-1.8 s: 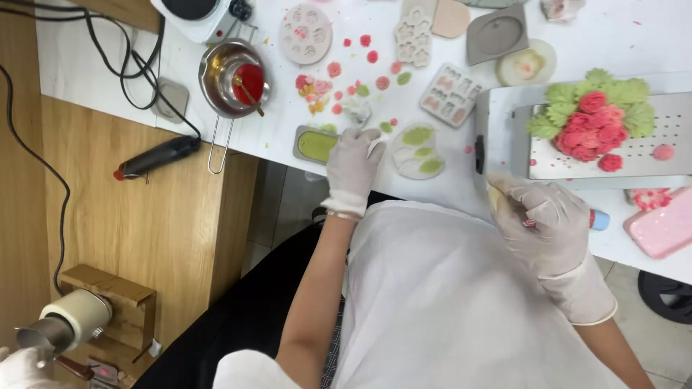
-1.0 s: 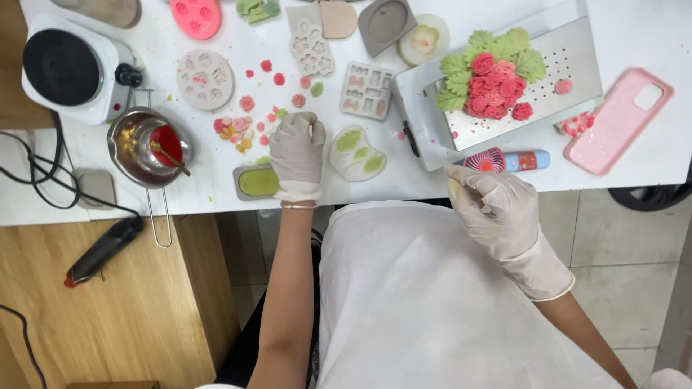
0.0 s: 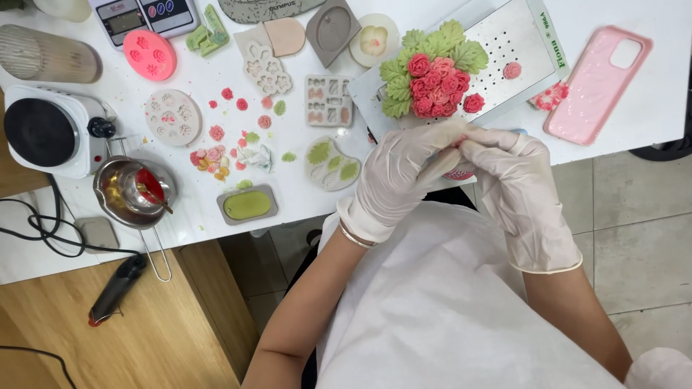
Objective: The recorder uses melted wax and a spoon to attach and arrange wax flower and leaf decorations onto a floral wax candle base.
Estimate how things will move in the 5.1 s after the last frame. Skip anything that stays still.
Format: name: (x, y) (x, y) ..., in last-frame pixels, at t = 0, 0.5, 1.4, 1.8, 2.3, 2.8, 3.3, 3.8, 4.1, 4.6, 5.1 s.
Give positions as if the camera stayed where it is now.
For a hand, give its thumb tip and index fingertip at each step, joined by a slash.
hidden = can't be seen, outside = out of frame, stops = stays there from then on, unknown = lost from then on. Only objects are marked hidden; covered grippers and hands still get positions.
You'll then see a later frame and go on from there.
small pink wax blossom: (460, 143) (453, 112) (447, 111) (446, 109) (449, 108) (450, 106) (448, 105) stops
left hand: (457, 155)/(457, 130) (437, 123)/(421, 76) (436, 123)/(427, 72) (441, 120)/(429, 72) (441, 122)/(426, 74) (432, 121)/(419, 74) (435, 123)/(422, 76) (431, 121)/(418, 76) (435, 121)/(427, 77) (429, 119)/(420, 75) (427, 119)/(418, 72)
right hand: (471, 147)/(466, 135) (462, 115)/(463, 106) (453, 117)/(465, 108) (455, 116)/(467, 109) (450, 118)/(460, 108) (450, 115)/(459, 106) (448, 116)/(460, 98) (446, 112)/(456, 104) (442, 112)/(454, 100) (445, 112)/(457, 107) (442, 112)/(452, 111)

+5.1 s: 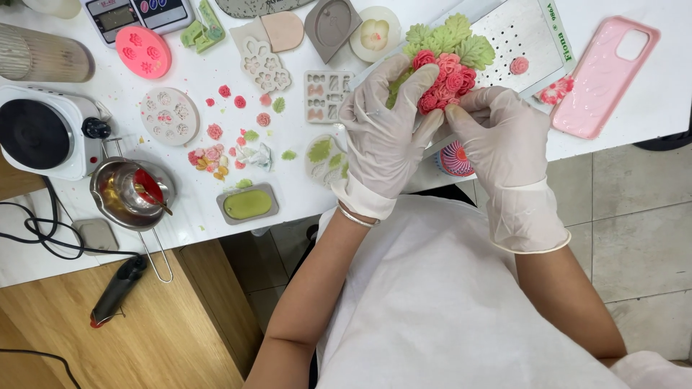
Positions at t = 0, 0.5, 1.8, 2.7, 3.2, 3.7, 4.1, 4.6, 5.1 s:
red wax rose: hidden (486, 96) (481, 101) (482, 94) (487, 97) (484, 107) (481, 107) (484, 109) (484, 123)
left hand: (435, 114)/(426, 67) (453, 121)/(434, 71) (458, 114)/(451, 61) (456, 112)/(449, 59) (457, 115)/(448, 60) (456, 114)/(450, 61) (456, 116)/(451, 61) (454, 116)/(449, 62) (430, 159)/(411, 109)
right hand: (451, 107)/(460, 106) (486, 109)/(499, 83) (466, 108)/(482, 95) (478, 102)/(485, 83) (473, 103)/(494, 85) (482, 93)/(488, 83) (482, 101)/(497, 81) (482, 113)/(493, 82) (567, 123)/(572, 107)

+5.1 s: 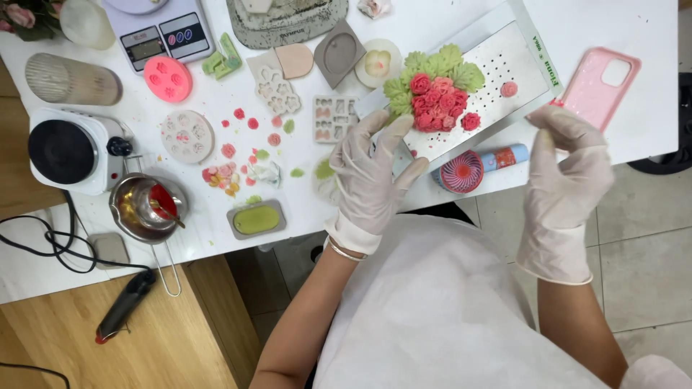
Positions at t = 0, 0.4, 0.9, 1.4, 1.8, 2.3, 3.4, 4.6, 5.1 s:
red wax rose: (470, 121) (470, 121) (470, 121) (470, 121) (470, 121) (470, 121) (488, 97) (499, 98) (499, 98)
light pink wax flower: (508, 89) (508, 89) (508, 89) (499, 76) (451, 71) (449, 75) (468, 74) stops
left hand: (423, 165)/(405, 118) (386, 181)/(349, 140) (402, 156)/(371, 117) (394, 158)/(363, 136) (395, 173)/(364, 154) (392, 172)/(366, 151) (424, 138)/(404, 111) (231, 180)/(224, 174) (243, 187)/(233, 181)
right hand: (543, 131)/(547, 117) (544, 127)/(558, 106) (496, 120)/(523, 85) (494, 89)/(512, 77) (461, 82)/(460, 61) (463, 88)/(457, 67) (480, 112)/(488, 85) unknown

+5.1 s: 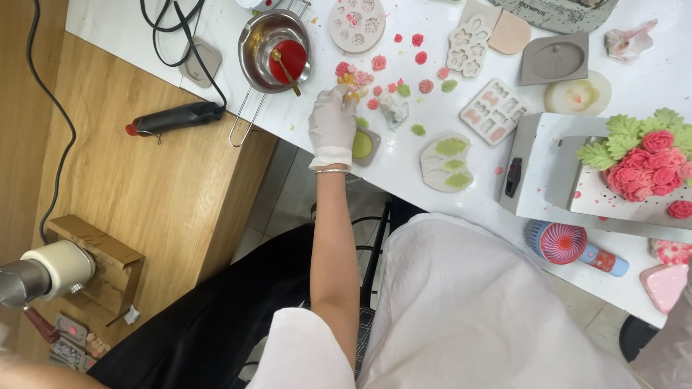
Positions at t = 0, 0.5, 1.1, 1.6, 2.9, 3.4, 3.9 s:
tiny red wax flower: (398, 38) (403, 27) (561, 51) outside hidden hidden hidden
left hand: (352, 101)/(347, 88) (402, 33)/(402, 20) (534, 61)/(540, 43) outside (653, 128)/(662, 114) (639, 128)/(653, 106) (612, 148)/(640, 120)

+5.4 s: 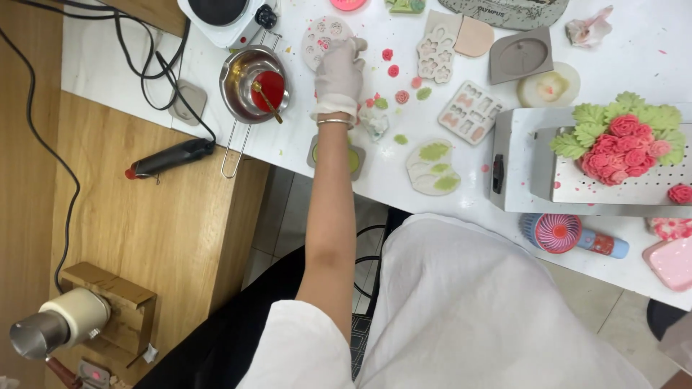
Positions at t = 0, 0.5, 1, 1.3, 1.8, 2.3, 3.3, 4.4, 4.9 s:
small pink wax rose: hidden hidden hidden (364, 96) (337, 113) (371, 153) hidden hidden (625, 131)
left hand: (364, 65)/(363, 46) (379, 107)/(373, 96) (372, 110)/(365, 102) (368, 104)/(362, 95) (332, 115)/(327, 103) (365, 151)/(367, 145) (609, 134)/(609, 123) (613, 129)/(616, 117) (605, 135)/(608, 120)

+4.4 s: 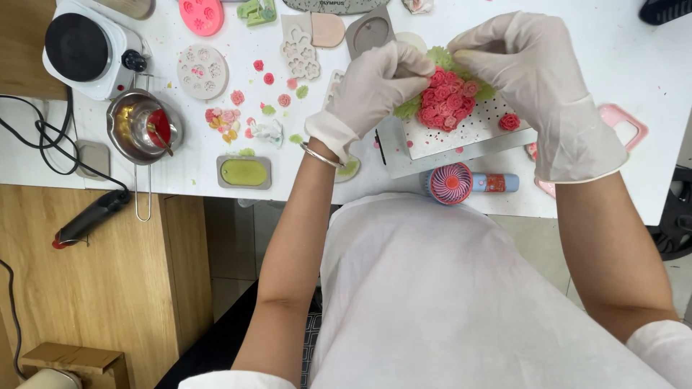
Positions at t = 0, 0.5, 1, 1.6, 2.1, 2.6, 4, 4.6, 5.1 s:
small pink wax bud: hidden hidden hidden hidden (249, 131) hidden hidden (470, 90) (470, 92)
crumpled white tissue: (268, 132) (268, 132) (268, 132) (268, 132) (268, 132) (272, 141) (295, 139) stops
left hand: (425, 81)/(425, 71) (422, 88)/(418, 75) (421, 83)/(413, 66) (305, 95)/(302, 91) (245, 153)/(231, 144) (264, 145)/(252, 131) (461, 140)/(456, 113) (433, 95)/(430, 75) (446, 95)/(445, 77)
right hand: (456, 64)/(457, 54) (509, 40)/(512, 31) (513, 53)/(512, 43) (531, 61)/(539, 50) unknown

